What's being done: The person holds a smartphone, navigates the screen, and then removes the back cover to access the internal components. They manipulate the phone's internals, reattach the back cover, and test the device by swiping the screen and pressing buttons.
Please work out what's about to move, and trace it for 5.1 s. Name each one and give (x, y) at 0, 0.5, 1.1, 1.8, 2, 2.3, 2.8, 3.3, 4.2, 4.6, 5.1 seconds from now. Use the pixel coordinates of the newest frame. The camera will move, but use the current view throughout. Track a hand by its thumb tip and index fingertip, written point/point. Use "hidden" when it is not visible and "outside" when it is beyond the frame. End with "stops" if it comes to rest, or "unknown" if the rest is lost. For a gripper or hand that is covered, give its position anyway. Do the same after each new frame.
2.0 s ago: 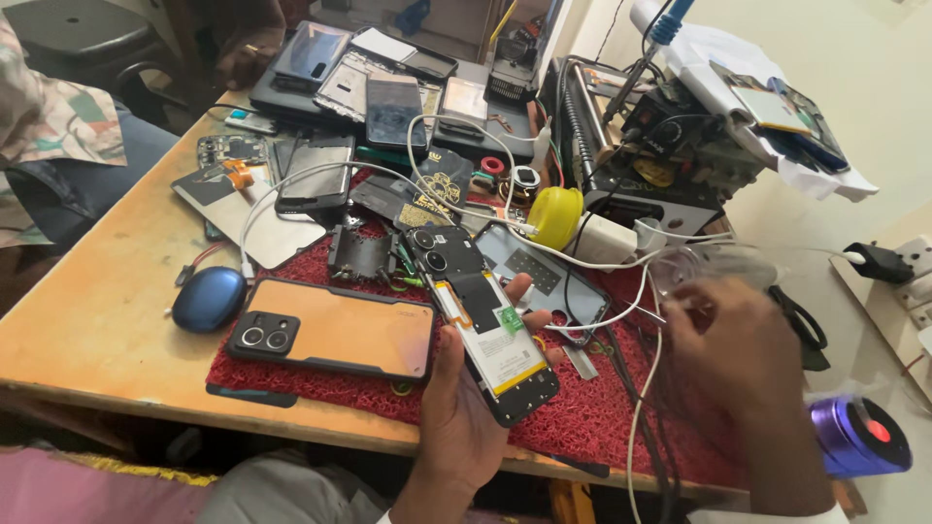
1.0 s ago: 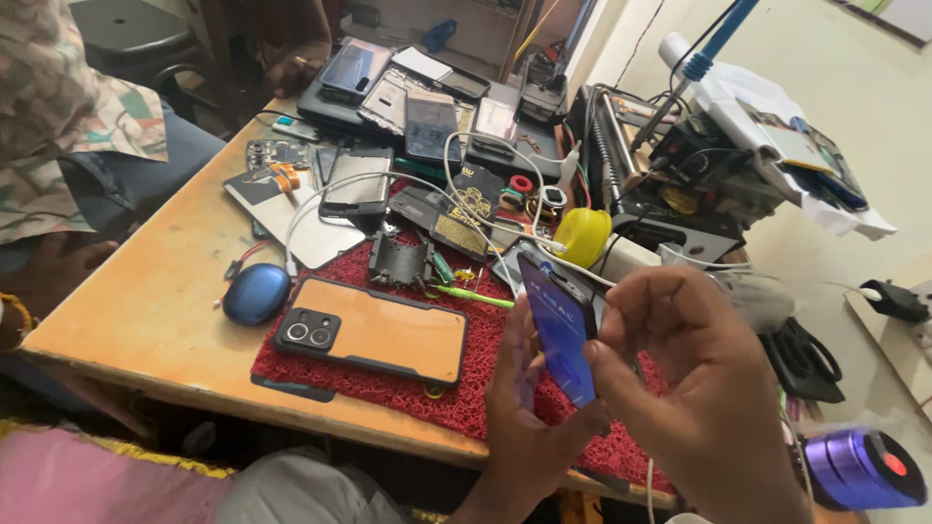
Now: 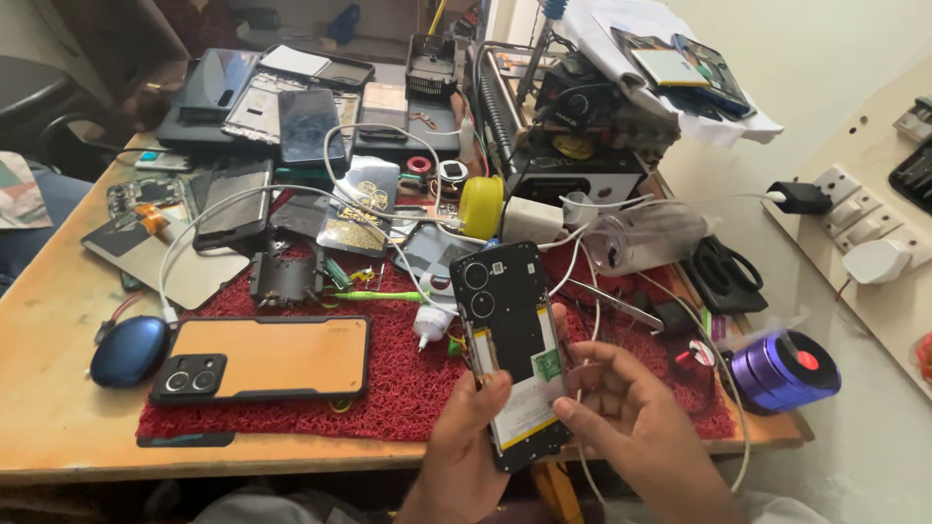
smartphone with exposed battery: (514, 354) (547, 286) (533, 364) (498, 334) (496, 335) (485, 332) (482, 332) (485, 336) (481, 338) stops
left hand: (500, 374)/(544, 328) (478, 330)/(547, 283) (532, 372)/(544, 323) (513, 357)/(492, 303) (509, 358)/(491, 304) (501, 351)/(483, 301) (498, 348)/(483, 305) (500, 353)/(487, 311) (497, 354)/(485, 312) (496, 348)/(480, 308) (493, 351)/(478, 306)
right hand: (569, 410)/(569, 358) (629, 342)/(626, 309) (595, 322)/(570, 297) (563, 412)/(558, 370) (549, 405)/(537, 364) (533, 395)/(513, 353) (533, 392)/(524, 363) (532, 400)/(505, 352) (528, 398)/(498, 349) (537, 393)/(509, 361) (531, 402)/(510, 359)

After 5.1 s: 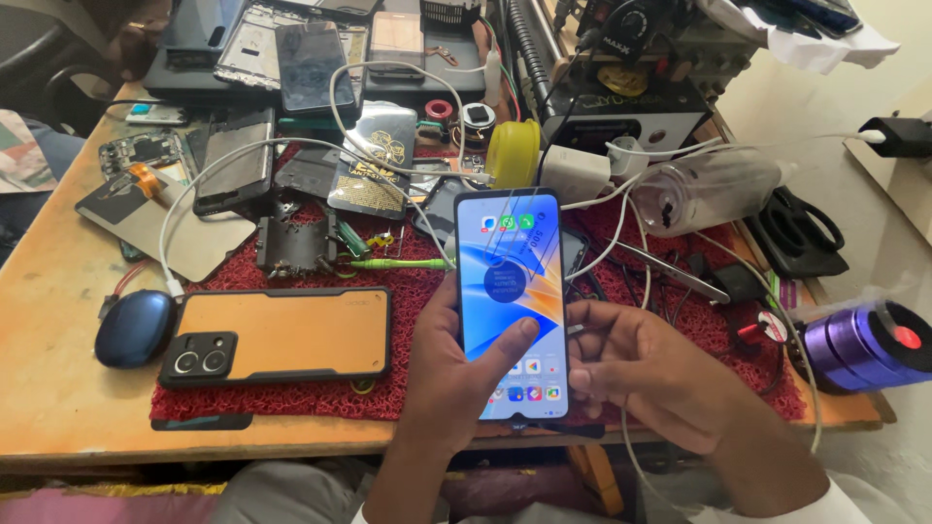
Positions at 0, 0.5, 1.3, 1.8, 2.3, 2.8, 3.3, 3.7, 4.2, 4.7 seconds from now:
smartphone with exposed battery: (511, 307) (515, 310) (513, 305) (507, 301) (510, 302) (506, 304) (453, 296) (444, 296) stops
blue phone back cover: (440, 213) (440, 213) (440, 213) (440, 213) (440, 213) (440, 213) (440, 213) (440, 213) (523, 236) (595, 268)
SIM card tray: hidden hidden hidden hidden (572, 361) (583, 362) (551, 367) (541, 368) stops
left hand: (532, 325)/(514, 274) (535, 328)/(518, 278) (530, 319)/(515, 275) (529, 312)/(513, 273) (532, 311)/(514, 273) (529, 311)/(514, 273) (476, 309)/(457, 266) (466, 307)/(450, 267) (468, 311)/(451, 266) (463, 314)/(446, 265)
right hand: (575, 380)/(549, 330) (572, 383)/(539, 334) (586, 365)/(544, 324) (581, 359)/(560, 349) (587, 358)/(567, 351) (606, 353)/(587, 349) (573, 356)/(565, 354) (584, 320)/(582, 302) (568, 282)/(583, 271) (702, 266)/(696, 267)

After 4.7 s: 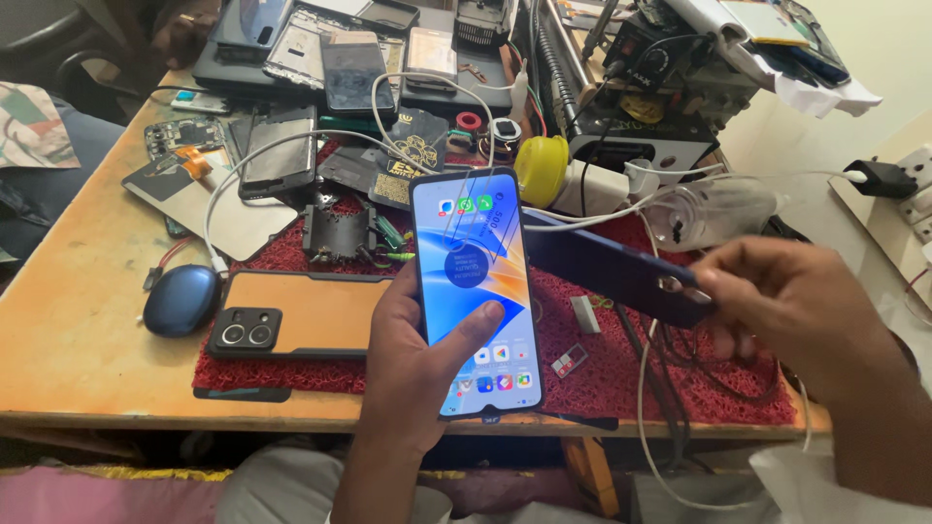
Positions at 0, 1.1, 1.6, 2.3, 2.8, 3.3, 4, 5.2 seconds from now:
smartphone with exposed battery: (475, 294) (492, 312) stops
blue phone back cover: (619, 274) (652, 321) (623, 321) (596, 325) (592, 330) (600, 331) (622, 329) (641, 290)
left hand: (496, 309)/(479, 264) (511, 329)/(493, 271) (506, 326)/(486, 268) (507, 322)/(492, 273) stops
right hand: (705, 283)/(698, 284) (739, 337)/(731, 321) (638, 355)/(619, 332) (618, 343)/(607, 329) (612, 372)/(598, 361) (620, 336)/(606, 328) (647, 280)/(638, 283) (781, 207)/(767, 215)

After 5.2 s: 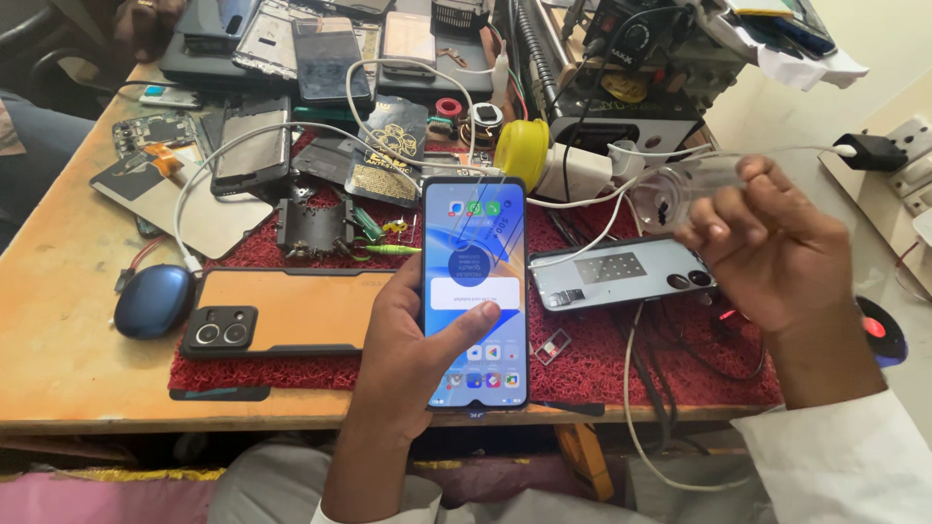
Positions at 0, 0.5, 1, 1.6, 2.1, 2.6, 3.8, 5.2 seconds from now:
smartphone with exposed battery: (475, 297) (481, 294) (637, 430) (640, 409) (638, 407) (652, 413) (652, 426) (598, 377)
left hand: (496, 308)/(480, 261) (504, 315)/(483, 257) (646, 428)/(712, 406) (593, 400)/(591, 275) (607, 412)/(548, 241) (618, 375)/(615, 304) (665, 441)/(626, 299) (618, 412)/(567, 276)
right hand: (770, 181)/(755, 190) (785, 334)/(758, 329) (671, 429)/(656, 337) (674, 360)/(611, 340) (662, 386)/(627, 390) (665, 396)/(627, 410) (668, 402)/(624, 387) (666, 326)/(635, 339)

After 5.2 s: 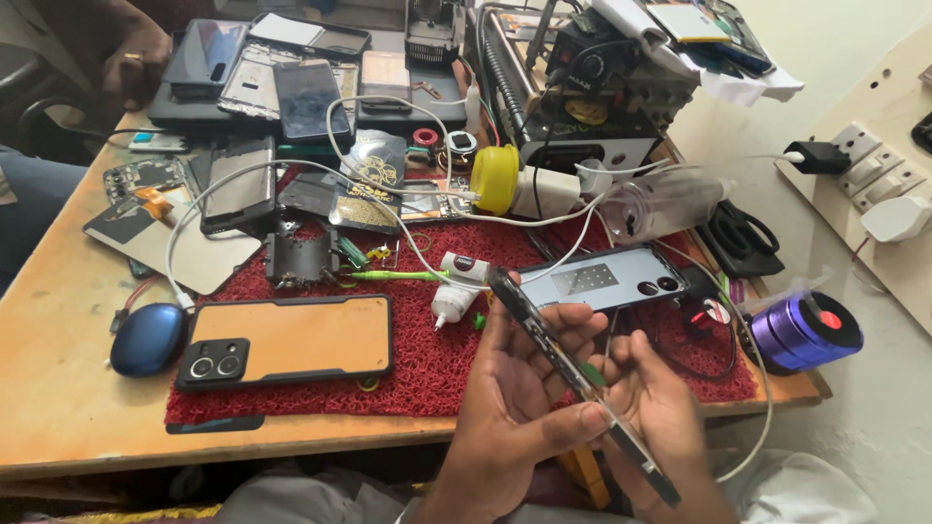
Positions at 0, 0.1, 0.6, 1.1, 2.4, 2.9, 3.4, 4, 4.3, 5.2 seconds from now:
smartphone with exposed battery: (581, 384) (576, 379) (527, 353) (549, 364) (622, 394) (634, 392) (630, 392) (620, 382) (609, 376) (596, 363)
blue phone back cover: (600, 281) (600, 281) (597, 269) (725, 280) (609, 405) (619, 404) (615, 402) (608, 391) (598, 381) (595, 365)
left hand: (596, 414)/(544, 289) (586, 404)/(525, 276) (534, 370)/(480, 264) (554, 379)/(499, 268) (624, 417)/(584, 302) (635, 413)/(595, 308) (644, 410)/(589, 302) (634, 407)/(578, 298) (626, 405)/(565, 293) (628, 386)/(564, 298)
right hand: (645, 331)/(616, 346) (638, 327)/(603, 335) (606, 274)/(595, 307) (774, 296)/(748, 283) (652, 425)/(646, 378) (660, 409)/(652, 384) (658, 406)/(645, 377) (667, 408)/(638, 368) (682, 406)/(647, 358) (665, 421)/(645, 359)

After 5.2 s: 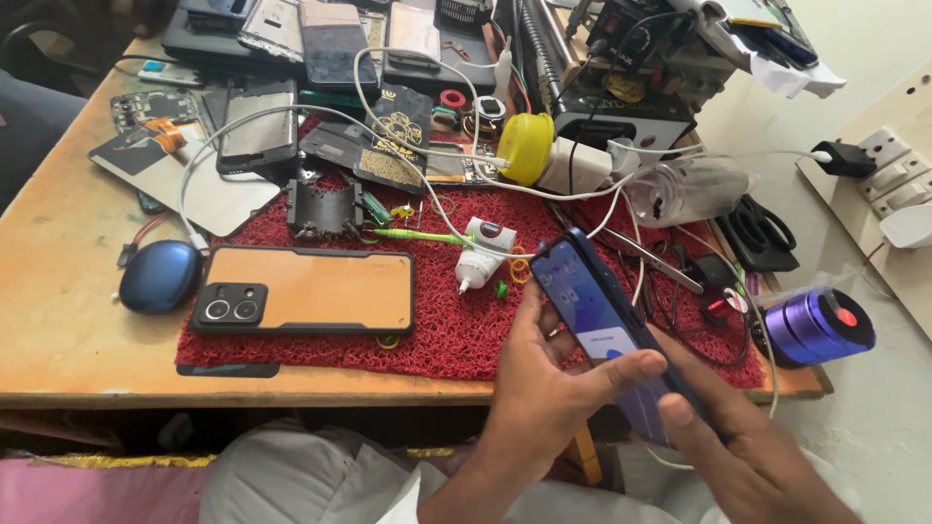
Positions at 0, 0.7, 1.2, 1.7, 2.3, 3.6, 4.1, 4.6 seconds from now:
smartphone with exposed battery: (612, 342) (635, 365) (628, 354) (641, 342) (641, 348) (674, 334) (623, 336) (534, 387)
blue phone back cover: (638, 335) (599, 376) (614, 368) (630, 381) (628, 387) (637, 392) (567, 359) (386, 339)
left hand: (654, 362)/(588, 274) (579, 358)/(630, 285) (624, 354)/(616, 306) (645, 362)/(632, 323) (636, 373)/(623, 334) (635, 371)/(623, 342) (555, 307)/(568, 304) (317, 275)/(403, 282)
right hand: (673, 403)/(653, 343) (722, 380)/(629, 384) (768, 390)/(723, 318) (694, 389)/(663, 346) (661, 392)/(664, 330) (681, 382)/(700, 339) (639, 337)/(622, 316) (556, 378)/(517, 355)

